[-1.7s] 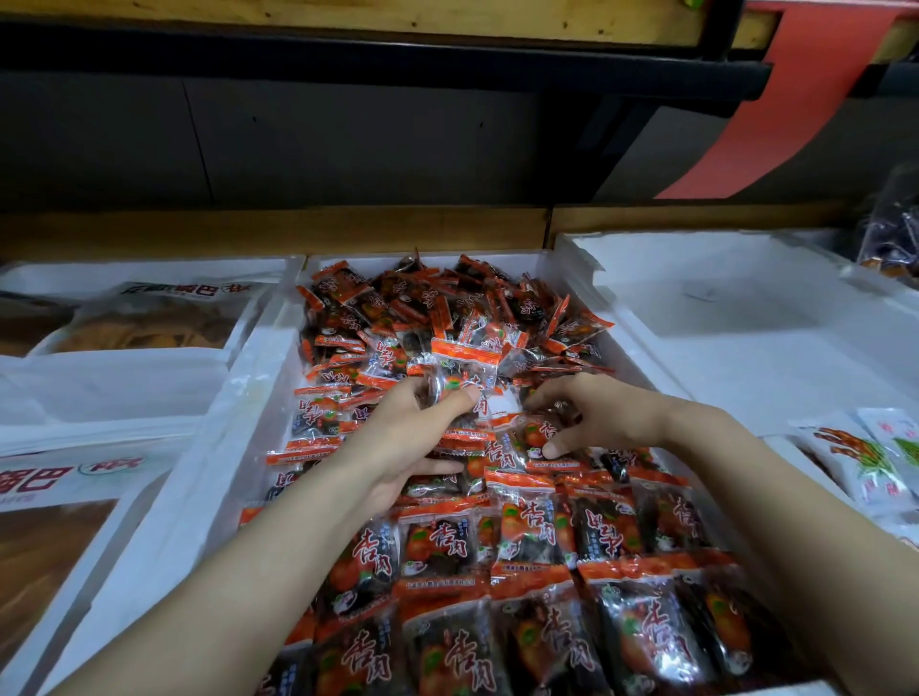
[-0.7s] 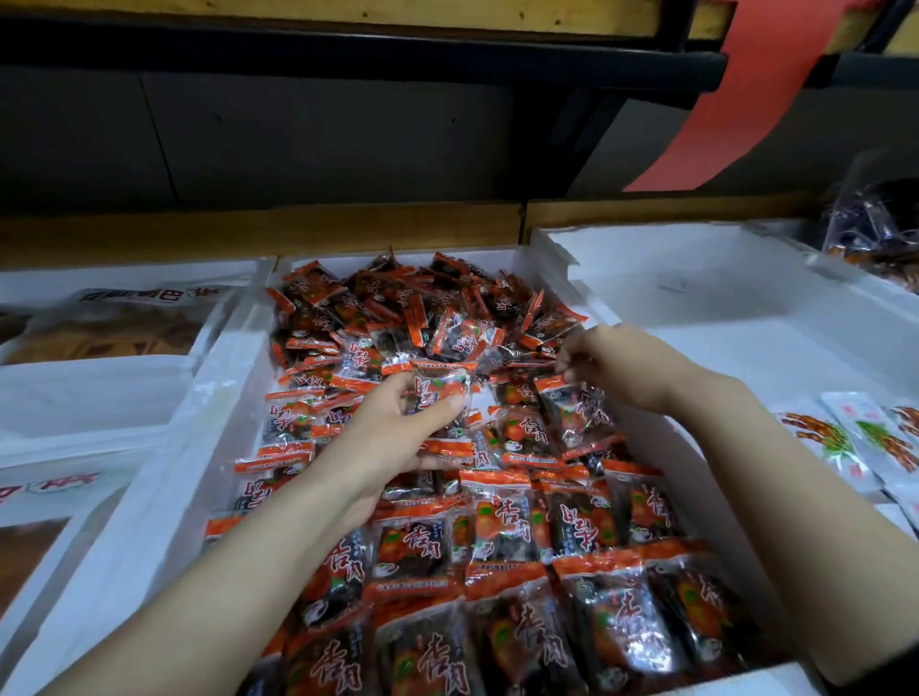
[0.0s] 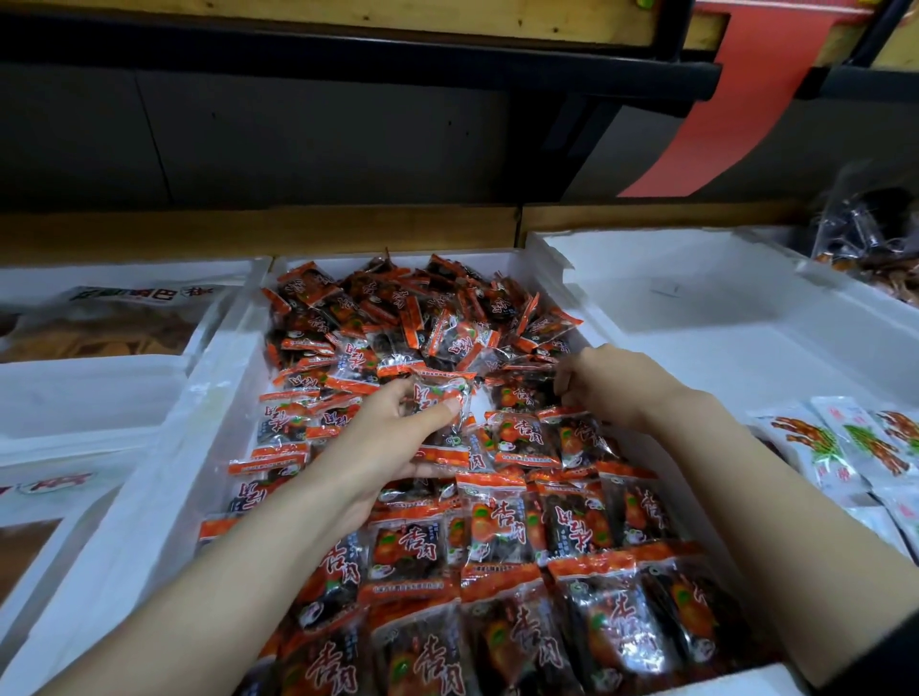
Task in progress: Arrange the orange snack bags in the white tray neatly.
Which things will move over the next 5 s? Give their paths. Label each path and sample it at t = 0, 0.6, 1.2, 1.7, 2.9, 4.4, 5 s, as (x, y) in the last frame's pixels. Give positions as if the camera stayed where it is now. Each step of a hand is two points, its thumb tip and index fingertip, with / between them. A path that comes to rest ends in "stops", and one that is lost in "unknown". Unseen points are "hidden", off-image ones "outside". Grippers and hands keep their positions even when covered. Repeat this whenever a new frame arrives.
orange snack bag: (439, 409) (421, 395) (396, 385) (357, 364) (374, 384) (322, 335) (308, 337)
orange snack bag: hidden (534, 356) (432, 350) (391, 352) (380, 363) (351, 343) hidden
orange snack bag: hidden hidden hidden (496, 373) (405, 346) (370, 324) (368, 327)
left hand: (457, 392)/(406, 366) (431, 374)/(395, 365) (423, 353)/(425, 361) (389, 343)/(363, 342) (376, 318)/(392, 326) (358, 310)/(304, 318) (351, 312)/(319, 312)
right hand: (568, 388)/(555, 382) (550, 347)/(550, 344) (434, 391)/(426, 386) (493, 380)/(492, 355) (433, 379)/(425, 367) (432, 335)/(448, 326) (438, 330)/(481, 319)

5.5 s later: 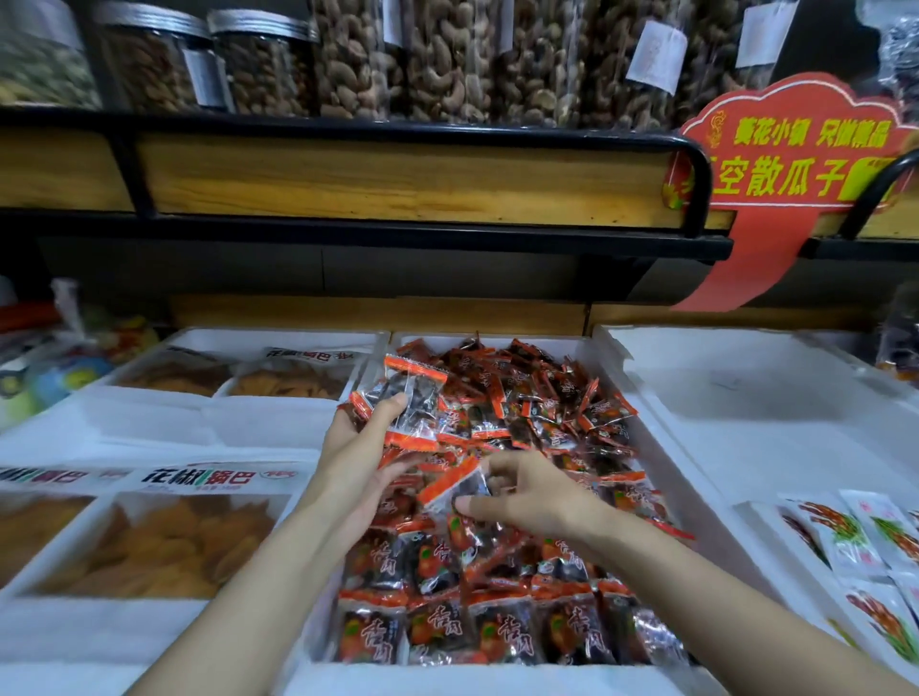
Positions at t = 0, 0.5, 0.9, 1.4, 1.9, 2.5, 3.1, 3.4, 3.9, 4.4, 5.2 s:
orange snack bag: (373, 402) (286, 452) (306, 477) (341, 519) (311, 532) (338, 518) (308, 499) (289, 498) (306, 501) (383, 518) (382, 508)
orange snack bag: hidden hidden hidden hidden hidden (357, 552) (356, 541) (345, 533) (361, 542) (435, 584) (502, 596)
orange snack bag: (412, 402) (324, 456) (338, 487) (380, 554) (409, 517) (395, 534) (433, 544) (446, 592) (437, 608) (434, 609) (430, 611)
orange snack bag: (465, 509) (363, 614) (360, 619) stops
left hand: (417, 385)/(374, 384) (305, 449)/(312, 439) (317, 480)/(312, 464) (358, 546)/(350, 513) (307, 533)/(308, 526) (340, 526)/(337, 512) (315, 512)/(302, 499) (296, 510)/(285, 502) (313, 516)/(300, 502) (409, 543)/(390, 508) (402, 522)/(382, 495)
right hand: (453, 503)/(472, 509) (363, 596)/(378, 558) (355, 613)/(361, 560) (371, 555)/(386, 537) (410, 534)/(429, 532) (386, 576)/(426, 475) (451, 562)/(440, 557) (460, 620)/(472, 567) (426, 609)/(452, 581) (434, 607)/(444, 583) (496, 581)/(512, 573)

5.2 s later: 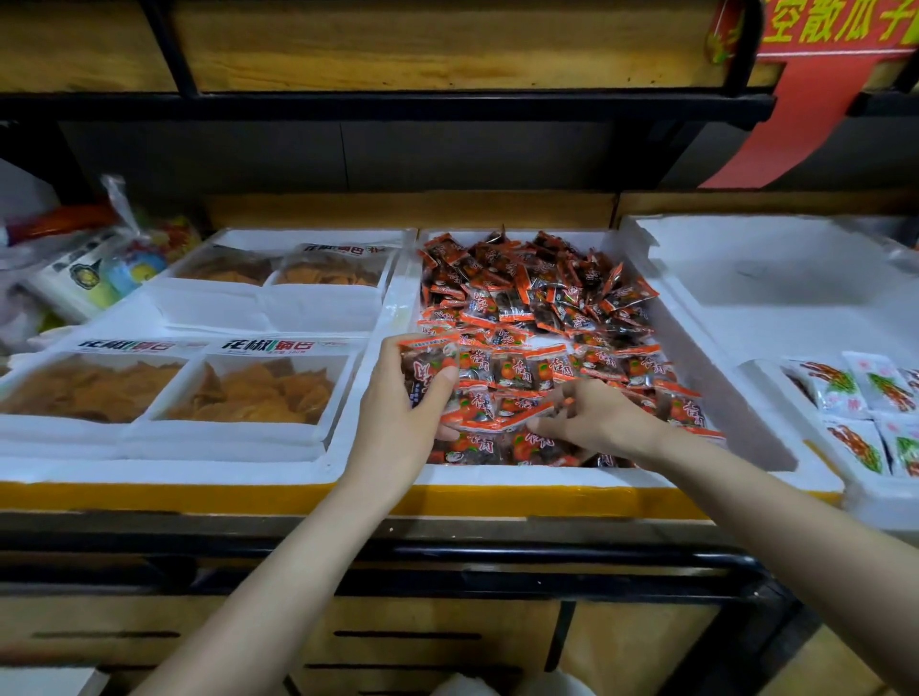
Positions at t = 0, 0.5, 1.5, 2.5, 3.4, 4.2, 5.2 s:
orange snack bag: (424, 373) (463, 393) (613, 403) (595, 448) stops
orange snack bag: hidden hidden hidden hidden (479, 303) (474, 274) (448, 297)
orange snack bag: hidden hidden hidden hidden (545, 304) (520, 255) (469, 305)
left hand: (449, 358)/(431, 339) (482, 395)/(470, 356) (561, 403)/(563, 370) (551, 434)/(556, 409) (491, 311)/(460, 290) (484, 266)/(497, 269) (483, 292)/(465, 289)
right hand: (525, 417)/(538, 415) (523, 429)/(531, 408) (616, 386)/(604, 395) (582, 422)/(563, 413) (540, 327)/(540, 309) (532, 253)/(536, 251) (535, 283)/(535, 277)

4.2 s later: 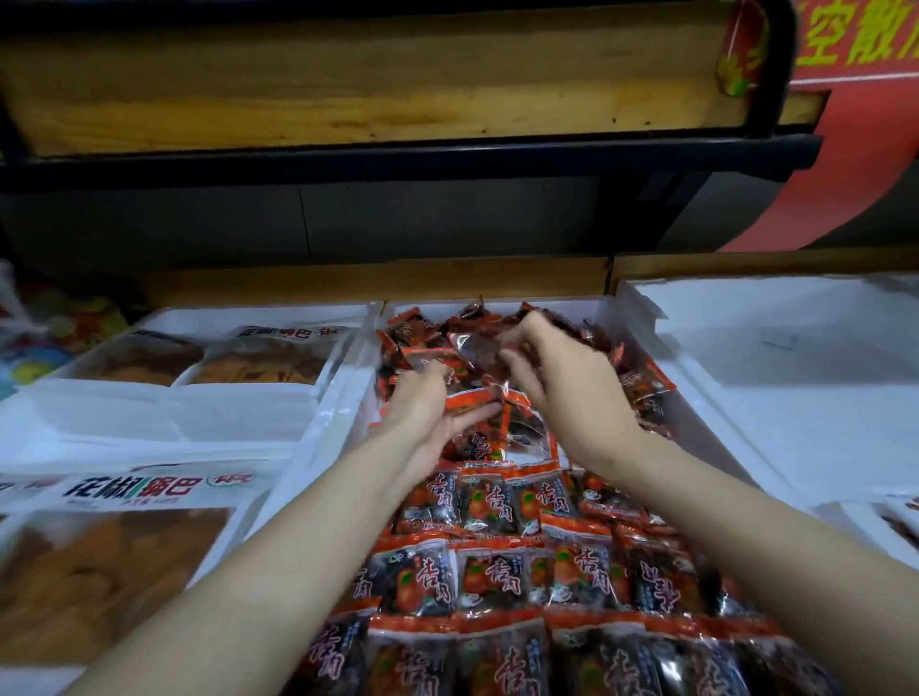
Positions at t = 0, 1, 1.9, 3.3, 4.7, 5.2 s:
orange snack bag: (431, 370) (397, 400) (395, 393) (435, 411) (478, 372) (385, 346)
orange snack bag: (484, 352) (427, 410) (422, 397) (458, 421) (485, 401) (401, 364)
orange snack bag: hidden (494, 386) (467, 410) (496, 445) (532, 411) (454, 374)
orange snack bag: hidden hidden (536, 440) (494, 404) (589, 414) (479, 558)
left hand: (442, 360)/(462, 361) (441, 395)/(423, 386) (462, 385)/(438, 375) (497, 401)/(501, 395) (543, 434)/(519, 383) (466, 372)/(437, 340)
right hand: (499, 349)/(506, 345) (514, 375)/(514, 365) (537, 455)/(526, 418) (509, 412)/(521, 416) (593, 403)/(586, 405) (469, 529)/(477, 522)

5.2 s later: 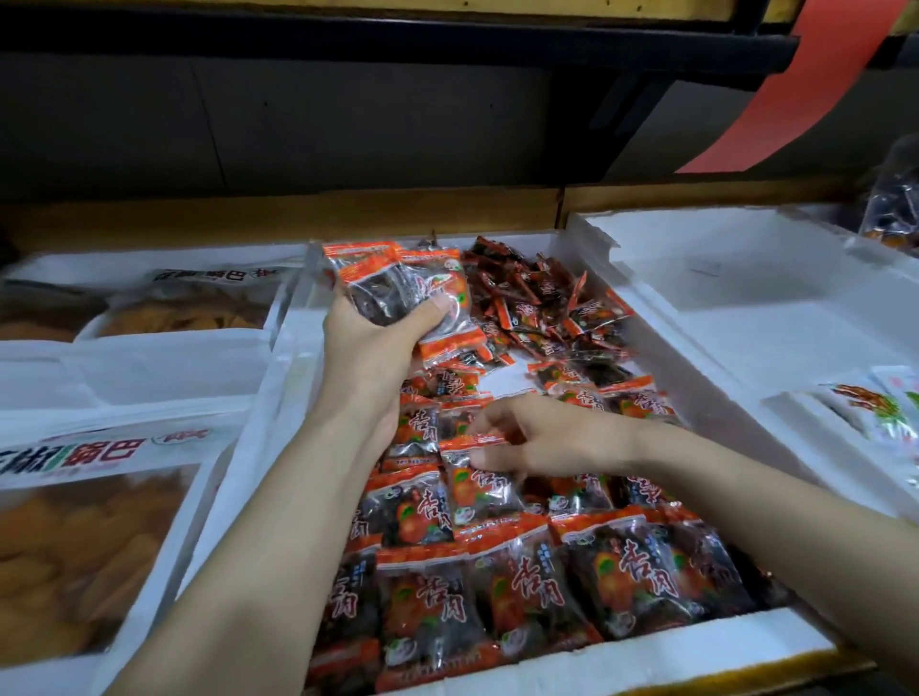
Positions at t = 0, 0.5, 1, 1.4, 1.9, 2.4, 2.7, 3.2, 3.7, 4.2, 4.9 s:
orange snack bag: (359, 270) (397, 291) (421, 305) (418, 312) (257, 274) (111, 331) (169, 354) (294, 406) (319, 409) (350, 406) (426, 404)
orange snack bag: (379, 290) (409, 314) (426, 333) (431, 336) (273, 299) (79, 385) (132, 409) (283, 443) (402, 423) (554, 411) (557, 459)
orange snack bag: (438, 299) (463, 333) (493, 348) (517, 349) (433, 397) (329, 503) (326, 507) (334, 506) (341, 505) (349, 504) (349, 504)
left hand: (452, 294)/(416, 263) (476, 330)/(450, 302) (469, 331)/(456, 307) (474, 340)/(460, 314) (314, 289)/(272, 260) (174, 359)/(133, 328) (204, 369)/(212, 360) (249, 359)/(332, 387) (324, 404)/(330, 387) (386, 407)/(350, 385) (465, 412)/(434, 379)
right hand: (461, 457)/(465, 451) (515, 320)/(501, 305) (488, 346)/(497, 351) (503, 382)/(508, 351) (403, 382)/(434, 404) (336, 493)/(347, 430) (337, 491)/(338, 404) (243, 499)/(263, 384) (394, 416)/(403, 395) (532, 401)/(565, 396) (546, 438)/(563, 427)

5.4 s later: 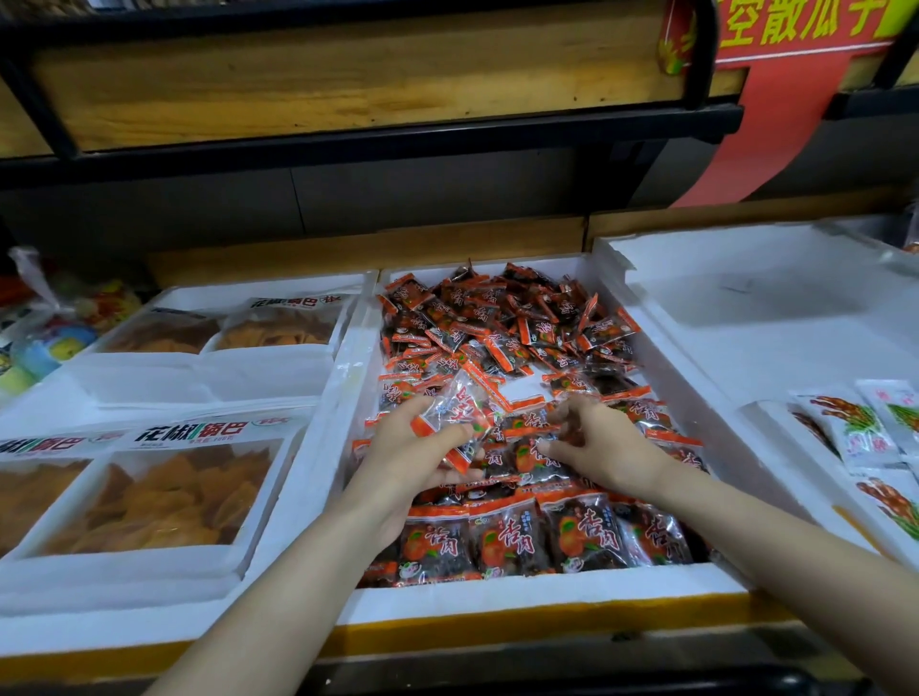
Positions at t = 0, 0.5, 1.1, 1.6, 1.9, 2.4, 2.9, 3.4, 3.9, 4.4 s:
orange snack bag: (459, 415) (529, 419) (593, 451) (597, 460) (593, 462) (606, 461) stops
orange snack bag: hidden hidden hidden hidden hidden (480, 356) (482, 367) (426, 340) (406, 342) (395, 340)
orange snack bag: hidden hidden hidden hidden hidden hidden (506, 351) (489, 329) (434, 341) (434, 334)
left hand: (478, 426)/(445, 392) (530, 411)/(521, 382) (517, 473)/(520, 425) (524, 465)/(544, 428) (524, 465)/(538, 431) (488, 384)/(476, 357) (499, 394)/(474, 381) (442, 338)/(452, 341) (440, 321)/(451, 322) (437, 326)/(417, 320)
right hand: (534, 439)/(546, 413) (528, 414)/(530, 415) (594, 458)/(603, 411) (570, 456)/(538, 418) (566, 469)/(539, 431) (533, 374)/(531, 334) (502, 374)/(494, 331) (504, 312)/(496, 308) (448, 353)/(443, 346) (483, 369)/(511, 339)

